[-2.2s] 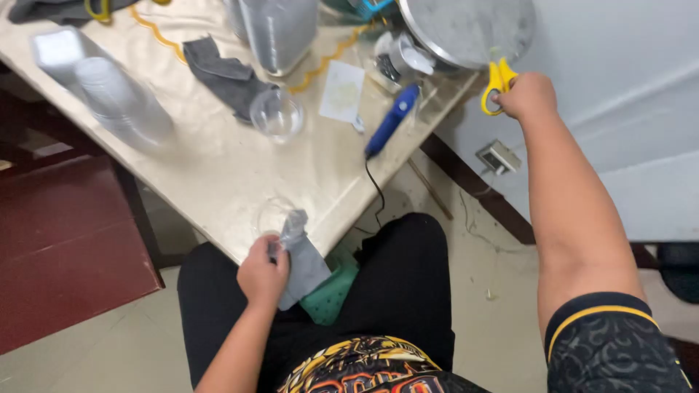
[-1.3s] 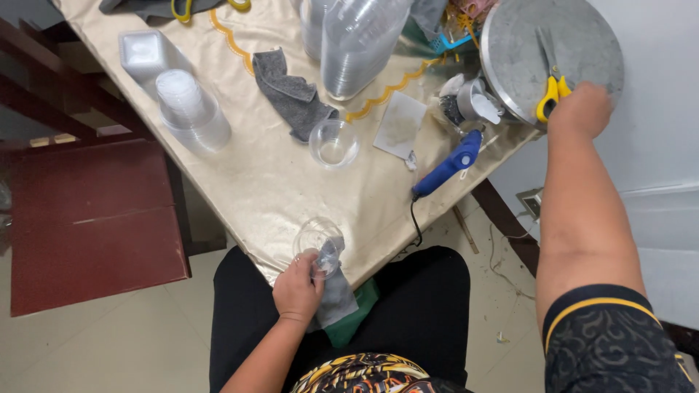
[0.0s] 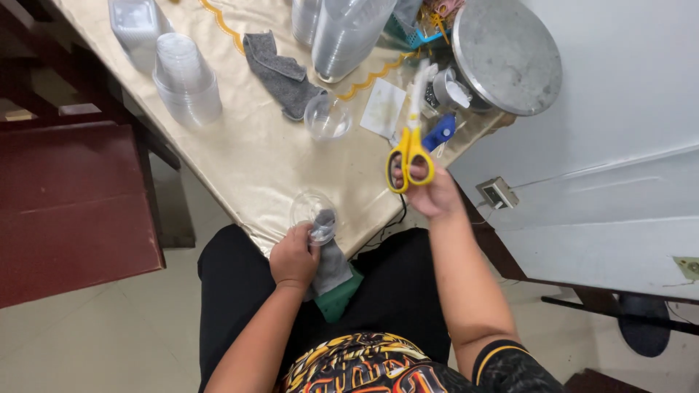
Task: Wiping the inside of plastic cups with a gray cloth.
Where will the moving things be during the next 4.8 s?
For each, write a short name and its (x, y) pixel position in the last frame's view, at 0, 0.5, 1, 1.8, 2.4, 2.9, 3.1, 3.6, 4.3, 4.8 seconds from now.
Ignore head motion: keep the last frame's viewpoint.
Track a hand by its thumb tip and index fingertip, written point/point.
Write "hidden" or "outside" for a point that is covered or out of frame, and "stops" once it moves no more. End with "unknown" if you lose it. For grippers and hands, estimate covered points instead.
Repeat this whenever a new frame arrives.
yellow-handled scissors: (412, 136) (393, 129) (385, 123) (386, 120) (440, 84) (520, 69) (515, 71) (526, 66) stops
gray cloth: (329, 260) (332, 260) (332, 262) (332, 259) (331, 263) (331, 262) (332, 260) (332, 252) (343, 271) (376, 245)
clear plastic cup: (313, 217) (317, 218) (319, 220) (317, 220) (317, 222) (315, 219) (315, 217) (316, 210) (357, 237) (409, 237)
left hand: (315, 239)/(310, 226) (320, 240)/(313, 228) (320, 241)/(314, 228) (319, 241)/(312, 228) (318, 244)/(313, 231) (316, 238)/(311, 228) (315, 238)/(312, 228) (316, 232)/(312, 220) (344, 239)/(347, 232) (395, 273)/(396, 256)
right hand: (413, 169)/(404, 144) (385, 145)/(404, 123) (378, 141)/(397, 116) (382, 135)/(395, 114) (442, 81)/(432, 83) (520, 80)/(530, 62) (520, 88)/(526, 79) (449, 183)/(447, 180) (366, 270)/(372, 235) (386, 271)/(426, 205)

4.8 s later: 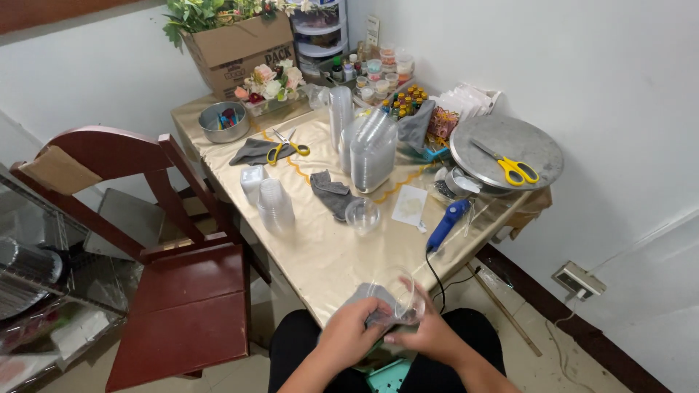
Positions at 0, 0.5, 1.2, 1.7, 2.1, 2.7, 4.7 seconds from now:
gray cloth: (369, 303) (407, 325) (396, 331) (412, 333) (397, 340) (409, 328) (429, 299)
clear plastic cup: (400, 300) (373, 297) (396, 322) (397, 323) (395, 327) (402, 321) (425, 291)
left hand: (385, 326)/(386, 313) (381, 314)/(363, 307) (399, 335)/(389, 294) (397, 317)/(392, 308) (393, 338)/(393, 308) (410, 342)/(392, 299) (385, 361)/(388, 361)
right hand: (390, 335)/(415, 275) (432, 295)/(419, 294) (400, 338)/(387, 314) (388, 367)/(378, 347) (398, 375)/(383, 336) (432, 311)/(404, 312) (439, 272)/(415, 280)

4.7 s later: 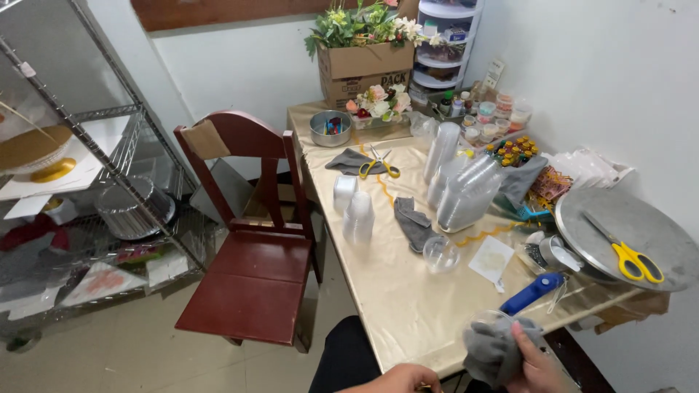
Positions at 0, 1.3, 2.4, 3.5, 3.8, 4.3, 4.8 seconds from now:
gray cloth: (494, 349) (428, 380) outside (463, 354) (440, 371) (454, 391) outside
clear plastic cup: (491, 340) (422, 375) (445, 377) (439, 362) (434, 375) (445, 381) (439, 391)
left hand: outside (413, 355)/(418, 376) outside (409, 363)/(435, 360) (387, 368)/(427, 356) outside outside
right hand: (512, 325)/(482, 324) outside/(424, 385) (470, 368)/(456, 364) outside/(462, 355) (467, 386)/(457, 361) (465, 368)/(449, 359) (449, 380)/(451, 357)

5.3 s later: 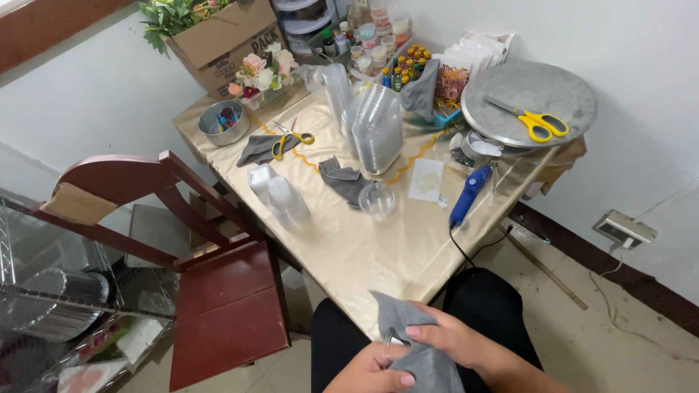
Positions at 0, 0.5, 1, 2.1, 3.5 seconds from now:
gray cloth: (415, 342) (399, 345) (426, 323) (446, 312) (403, 288)
clear plastic cup: (401, 342) (382, 347) (407, 318) (433, 327) (374, 198)
left hand: (411, 381)/(423, 371) (365, 305)/(374, 316) (426, 356)/(402, 294) (433, 318)/(447, 317) (394, 206)/(382, 205)
right hand: (411, 326)/(398, 306) (411, 367)/(390, 343) (436, 311)/(421, 297) (452, 311)/(450, 284) (410, 319)/(398, 286)

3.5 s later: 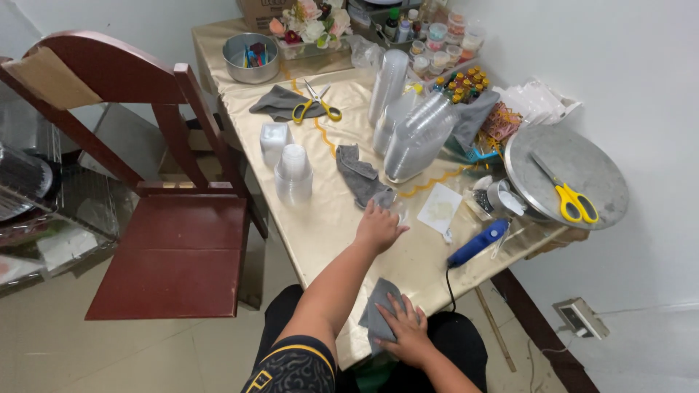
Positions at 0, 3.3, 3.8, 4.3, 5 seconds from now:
gray cloth: (381, 310) (426, 294) (422, 308) (419, 324) (421, 298)
clear plastic cup: (388, 210) (355, 263) stops
clear plastic cup: hidden (397, 294) hidden hidden (434, 323)
left hand: (405, 227)/(392, 218) (405, 337)/(407, 331) (410, 374)/(413, 367) (411, 347)/(424, 355) outside/(418, 387)
right hand: (378, 343)/(377, 305) (420, 301)/(415, 302) unknown

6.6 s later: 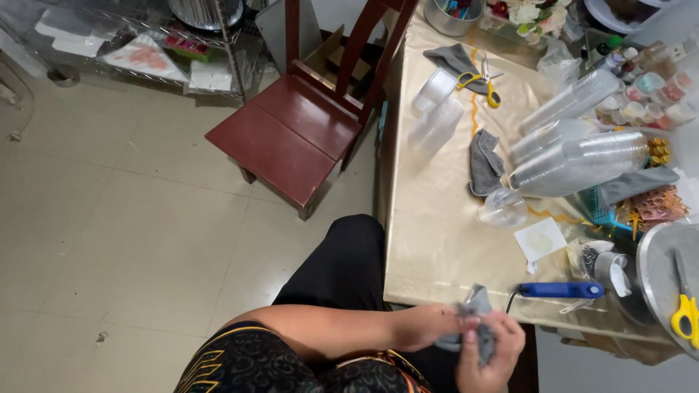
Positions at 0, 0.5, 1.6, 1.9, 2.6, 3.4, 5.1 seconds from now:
gray cloth: (473, 325) (484, 348) (488, 309) (484, 325) (474, 359) (439, 340) (498, 306)
clear plastic cup: (470, 329) (477, 348) (483, 320) (502, 361) (459, 343) (445, 330) (480, 312)
left hand: (470, 323)/(481, 339) (463, 355)/(469, 364) (476, 346)/(503, 331) (471, 389)/(497, 388) (475, 309)/(477, 309) (448, 304)/(437, 324) unknown
right hand: (473, 333)/(490, 319) (504, 349)/(497, 343) (488, 342)/(501, 316) unknown

